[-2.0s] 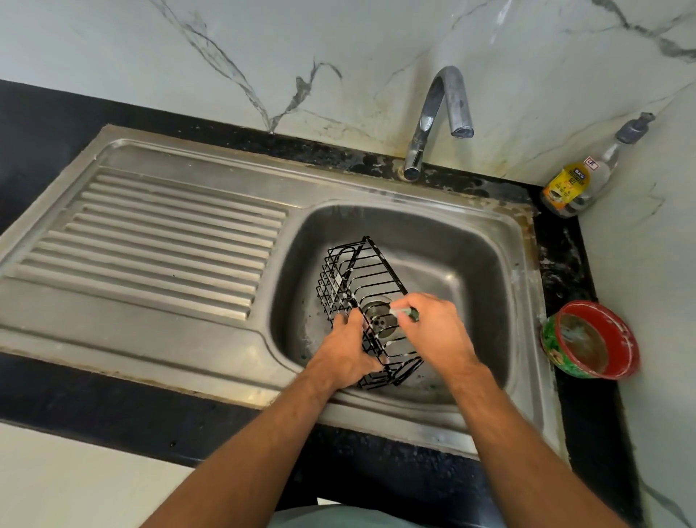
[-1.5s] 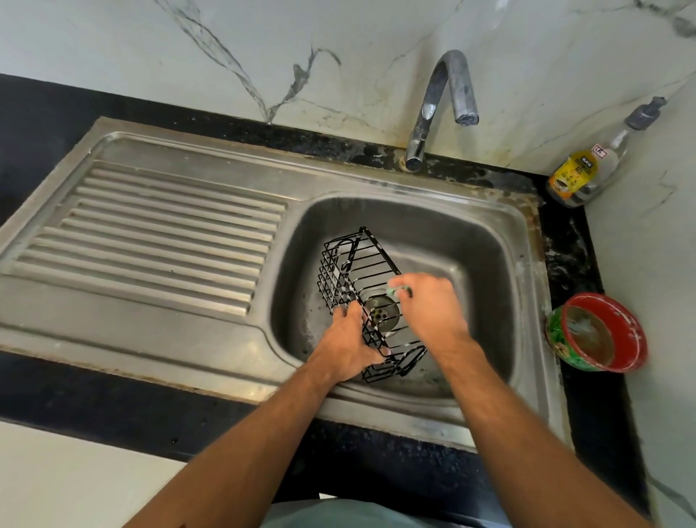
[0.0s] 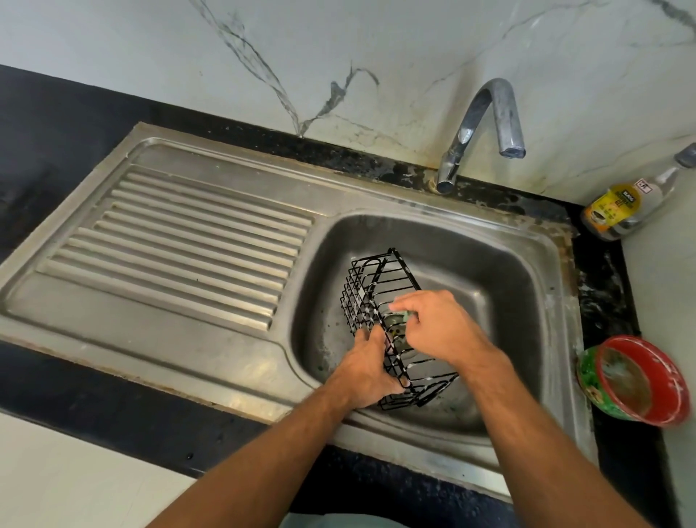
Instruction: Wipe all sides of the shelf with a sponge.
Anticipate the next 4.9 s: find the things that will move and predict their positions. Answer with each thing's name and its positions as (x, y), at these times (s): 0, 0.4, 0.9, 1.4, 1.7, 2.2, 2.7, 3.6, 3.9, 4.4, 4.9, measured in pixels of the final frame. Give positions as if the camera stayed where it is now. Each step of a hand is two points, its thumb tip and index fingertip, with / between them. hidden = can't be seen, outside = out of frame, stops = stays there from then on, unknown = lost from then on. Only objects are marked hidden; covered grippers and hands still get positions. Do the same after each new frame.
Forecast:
small green sponge: (401, 316) (401, 316) (404, 303) (422, 297) (385, 292) (409, 281) (399, 275) (380, 269) (366, 267) (356, 268) (373, 254)
right hand: (417, 317)/(388, 309) (408, 307)/(397, 307) (411, 301)/(397, 297) (416, 299)/(406, 292) (390, 288)/(377, 285) (415, 279)/(402, 274) (404, 273)/(393, 270) (390, 267)/(376, 265) (376, 265)/(362, 262) (366, 260)/(353, 258) (384, 252)/(369, 247)

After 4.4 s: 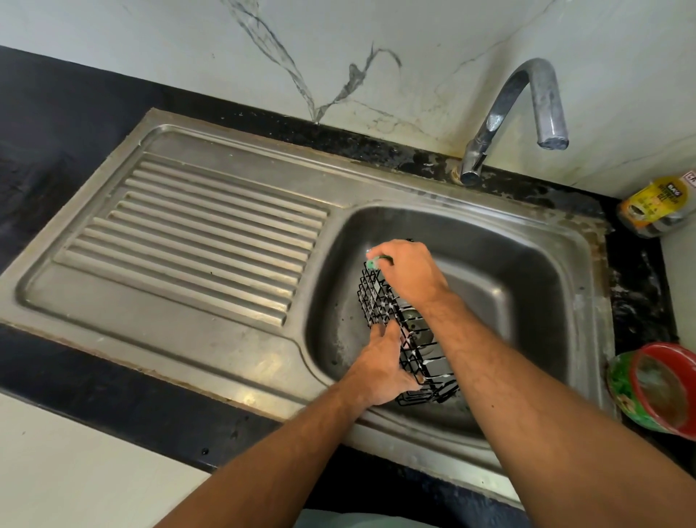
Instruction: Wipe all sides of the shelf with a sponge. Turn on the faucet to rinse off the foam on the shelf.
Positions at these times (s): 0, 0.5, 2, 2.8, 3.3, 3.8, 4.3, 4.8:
black wire basket shelf: (405, 323) (405, 324) (477, 342) (471, 312) (478, 317) (480, 321) (458, 292) (464, 291)
small green sponge: (373, 263) (391, 249) (546, 335) (666, 385) (654, 384) (657, 390) stops
left hand: (416, 382)/(401, 336) (419, 386)/(403, 332) (487, 393)/(467, 358) (487, 354)/(452, 317) (488, 352)/(459, 326) (512, 339)/(442, 291) (446, 274)/(445, 282) (401, 246)/(382, 245)
right hand: (383, 256)/(370, 253) (402, 246)/(387, 241) (548, 353)/(561, 335) (673, 396)/(663, 377) (676, 389)/(664, 377) (588, 327)/(580, 312) (528, 265)/(513, 286) (495, 268)/(490, 285)

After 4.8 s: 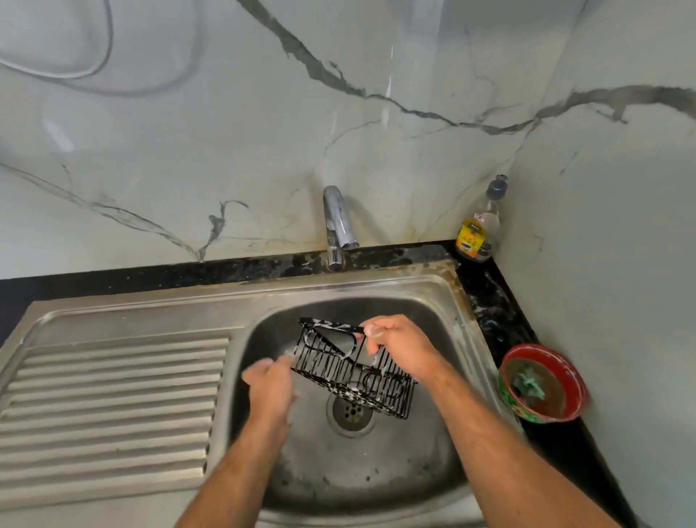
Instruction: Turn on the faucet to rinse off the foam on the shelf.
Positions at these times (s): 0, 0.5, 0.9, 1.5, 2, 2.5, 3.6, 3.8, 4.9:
black wire basket shelf: (353, 368) (353, 353) (342, 342) (344, 339) (345, 335) (341, 328) (361, 324) (356, 322) (351, 323)
chrome faucet lever: (335, 255) (331, 254) (329, 253) (322, 267) stops
left hand: (290, 350)/(278, 353) (339, 251)/(334, 245) (323, 253)/(324, 252) (316, 265)/(318, 264) (308, 279)/(322, 309) (305, 267)/(317, 283) (324, 269)/(343, 281) (324, 279)/(336, 283) (354, 273)/(359, 282)
right hand: (371, 339)/(369, 355) (373, 313)/(378, 328) (367, 306)/(377, 318) (374, 302)/(386, 316) (373, 292)/(388, 299) (366, 278)/(362, 293) (391, 277)/(380, 288) (375, 277)/(371, 289) (362, 266)/(374, 285)

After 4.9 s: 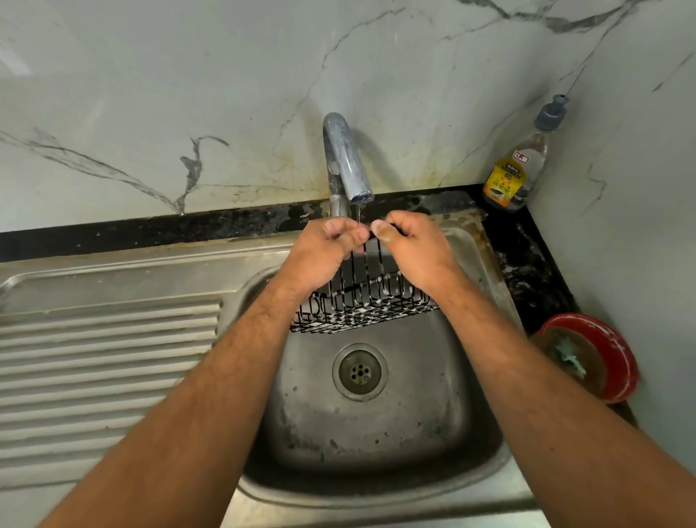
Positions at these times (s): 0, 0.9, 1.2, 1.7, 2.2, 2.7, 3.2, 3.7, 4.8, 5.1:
black wire basket shelf: (361, 292) (333, 303) (338, 306) (343, 305) (356, 291) (351, 287) (359, 293) (360, 292) (357, 302) (349, 296)
left hand: (364, 230)/(370, 241) (324, 243)/(327, 265) (322, 243)/(327, 266) (336, 237)/(340, 261) (358, 237)/(350, 260) (371, 239)/(359, 255) (346, 238)/(333, 262) (356, 227)/(350, 253) (361, 233)/(354, 225) (352, 227)/(344, 238)
right hand: (374, 221)/(390, 246) (344, 222)/(352, 246) (342, 217)/(347, 239) (349, 217)/(362, 241) (377, 216)/(393, 247) (369, 225)/(384, 255) (376, 224)/(394, 255) (379, 228)/(395, 261) (368, 235)/(362, 260) (377, 243)/(380, 257)

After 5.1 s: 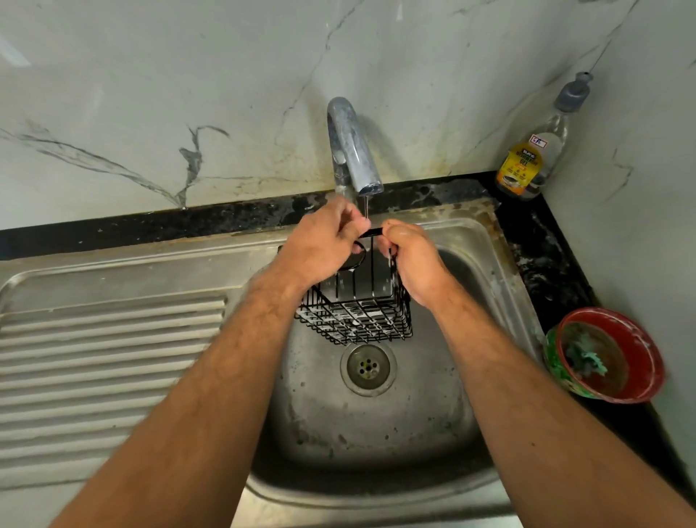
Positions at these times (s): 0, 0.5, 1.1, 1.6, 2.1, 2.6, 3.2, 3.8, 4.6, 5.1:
black wire basket shelf: (357, 292) (364, 292) (369, 280) (377, 281) (361, 276) (360, 285) (363, 284) (373, 297) (384, 293) (384, 294)
left hand: (360, 219)/(351, 231) (361, 219)/(353, 252) (336, 193)/(344, 241) (357, 195)/(364, 244) (319, 197)/(332, 242) (366, 197)/(365, 244) (372, 215)/(354, 247) (380, 230)/(346, 255) (330, 230)/(354, 224) (352, 223)/(361, 243)
right hand: (386, 235)/(389, 251) (372, 224)/(378, 246) (412, 217)/(406, 240) (428, 226)/(422, 253) (401, 214)/(396, 240) (384, 200)/(388, 235) (383, 226)/(416, 248) (380, 240)/(396, 268) (429, 255)/(437, 286) (436, 265)/(437, 298)

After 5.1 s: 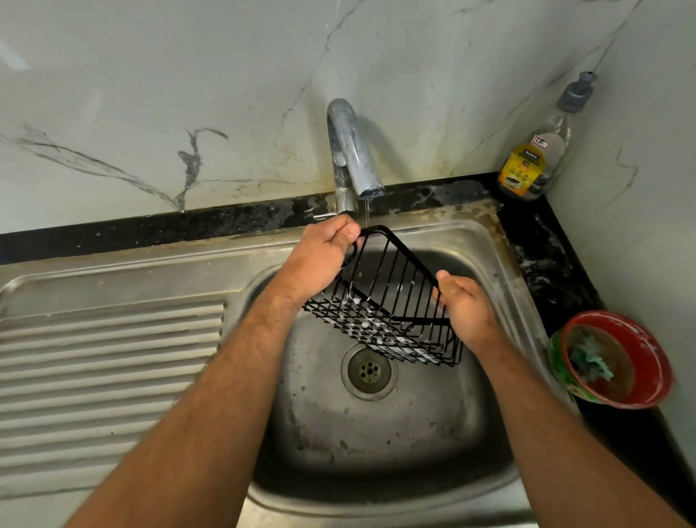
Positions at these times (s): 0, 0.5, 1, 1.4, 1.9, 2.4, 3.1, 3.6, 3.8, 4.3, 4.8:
black wire basket shelf: (386, 298) (365, 296) (367, 307) (375, 321) (366, 310) (361, 305) (390, 306) (386, 302) (390, 298) (384, 303) (363, 314)
left hand: (353, 226)/(362, 247) (335, 224)/(349, 234) (340, 231)/(349, 255) (380, 224)/(374, 239) (309, 230)/(325, 237) (296, 233)/(317, 227) (340, 216)/(358, 208) (348, 230)/(371, 218) (342, 242)/(364, 225) (353, 219)/(370, 228) (328, 238)/(338, 266)
right hand: (439, 268)/(440, 302) (399, 236)/(382, 240) (367, 238)/(362, 215) (395, 242)/(394, 252) (400, 231)/(402, 236) (391, 224)/(391, 226) (443, 231)/(447, 243) (442, 238)/(439, 252) (447, 238)/(441, 246) (445, 240)/(442, 241) (435, 255)/(421, 238)

